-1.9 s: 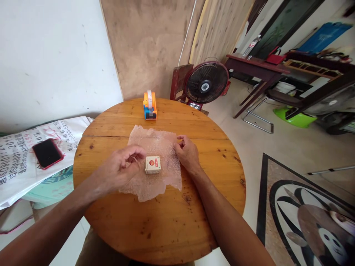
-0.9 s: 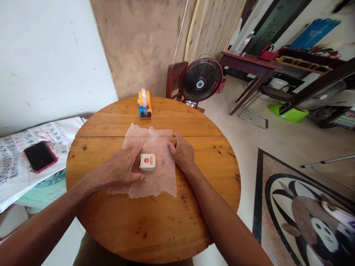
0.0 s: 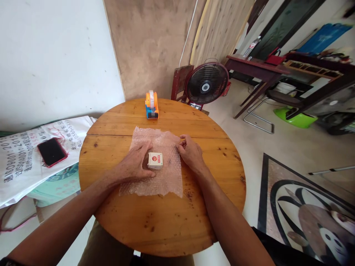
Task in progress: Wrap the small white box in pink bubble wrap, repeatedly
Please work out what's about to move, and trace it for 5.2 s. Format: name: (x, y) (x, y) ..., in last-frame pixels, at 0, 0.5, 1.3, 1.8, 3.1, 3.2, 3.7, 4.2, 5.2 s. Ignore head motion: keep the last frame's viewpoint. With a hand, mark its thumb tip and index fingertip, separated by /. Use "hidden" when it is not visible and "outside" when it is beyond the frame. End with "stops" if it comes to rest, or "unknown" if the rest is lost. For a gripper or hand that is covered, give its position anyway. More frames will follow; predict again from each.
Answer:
small white box with red logo: (155, 160) (154, 160) (196, 159) (198, 158) (198, 158) (198, 158) (198, 159) (133, 165) (156, 158)
left hand: (152, 174)/(154, 141) (154, 172)/(155, 144) (153, 177)/(157, 149) (154, 176)/(157, 152) (155, 179)/(161, 158) (154, 179)/(160, 158) (155, 179)/(160, 159) (157, 172)/(163, 154) (139, 164)/(151, 153)
right hand: (179, 145)/(178, 138) (157, 166)/(152, 162) (200, 163)/(199, 151) (161, 163)/(155, 154) (165, 157)/(164, 146) (165, 156)/(163, 147) (199, 163)/(198, 156) (132, 171)/(137, 165) (160, 165)/(157, 156)

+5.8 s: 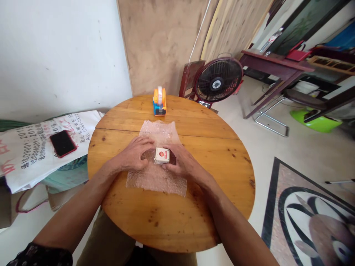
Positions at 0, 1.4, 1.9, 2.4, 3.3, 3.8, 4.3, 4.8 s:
pink bubble wrap sheet: (158, 158) (162, 148) (160, 143) (162, 146) (157, 148) (156, 149) (156, 146) (158, 145)
left hand: (145, 160)/(156, 149) (156, 162)/(158, 165) (160, 153)/(160, 153) (159, 155)/(158, 155) (151, 151)/(146, 149) (144, 155)/(136, 155) (150, 154)/(143, 155) unknown
right hand: (165, 165)/(161, 148) (167, 162)/(163, 147) (170, 155)/(174, 156) (171, 155)/(176, 158) (165, 157)/(161, 158) (165, 157)/(162, 157) (164, 157)/(162, 155) (163, 157)/(158, 154)

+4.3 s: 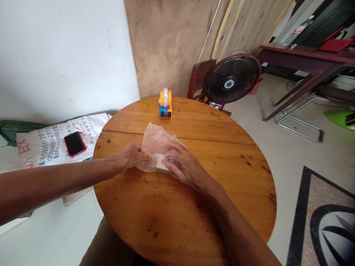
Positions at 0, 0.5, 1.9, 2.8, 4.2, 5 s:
small white box with red logo: (162, 163) (162, 163) (168, 165) (169, 166) hidden hidden
pink bubble wrap sheet: (158, 150) (160, 149) (175, 152) (177, 155) (168, 150) (167, 147)
right hand: (167, 162)/(164, 160) (166, 162)/(161, 158) (175, 148)/(167, 148) (181, 136)/(175, 128) (168, 153)/(173, 141) (177, 161)/(169, 142)

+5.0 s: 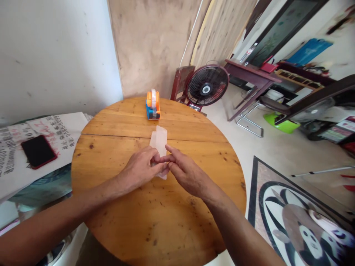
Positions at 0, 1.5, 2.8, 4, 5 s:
pink bubble wrap sheet: (160, 150) (159, 154) (161, 154) (160, 153) (158, 167)
left hand: (162, 164)/(155, 166) (158, 164)/(157, 166) (160, 164)/(163, 161) (157, 163)/(156, 161) (153, 167)/(166, 162)
right hand: (170, 163)/(161, 145) (157, 132)/(156, 125) (158, 132)/(159, 127) (158, 137)/(158, 124) (158, 167)/(155, 151)

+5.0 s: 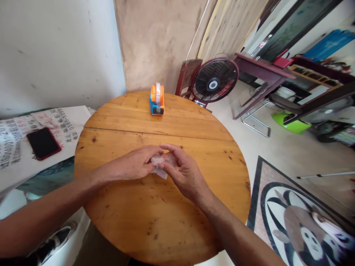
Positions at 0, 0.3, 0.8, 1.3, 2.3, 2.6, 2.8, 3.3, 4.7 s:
small white box with red logo: hidden hidden hidden (160, 167) (158, 173) stops
left hand: (155, 163)/(169, 158) (144, 176)/(163, 154) (159, 171)/(166, 161) (162, 161)/(160, 160) (156, 164)/(154, 164) (153, 171)/(156, 166) (152, 174)/(158, 167) (154, 173)/(157, 172) (155, 173)/(156, 171)
right hand: (161, 163)/(159, 147) (161, 169)/(157, 152) (167, 172)/(161, 159) (167, 166)/(164, 137) (165, 161)/(163, 144) (164, 157)/(162, 145) (165, 155)/(163, 146) (165, 148)/(165, 142) (164, 159)/(164, 168)

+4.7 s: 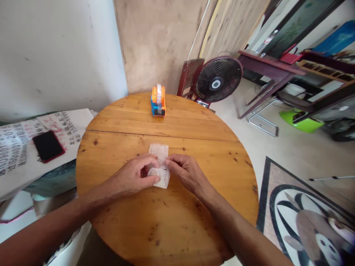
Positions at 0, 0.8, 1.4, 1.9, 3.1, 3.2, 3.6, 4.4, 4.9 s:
pink bubble wrap sheet: (159, 167) (159, 167) (160, 166) (160, 169) (163, 172) stops
left hand: (156, 176)/(157, 174) (156, 176)/(159, 164) (157, 176)/(160, 170) (156, 173)/(159, 167) (164, 174)/(167, 162) (165, 174)/(168, 161) (167, 172)/(168, 155) (164, 175)/(167, 153) (166, 173)/(164, 150)
right hand: (165, 161)/(165, 170) (168, 150)/(168, 148) (159, 150)/(165, 155) (164, 159)/(163, 168) (166, 171)/(163, 165) (169, 167)/(166, 159) (171, 157)/(168, 147) (173, 164)/(166, 158) (174, 152)/(171, 152)

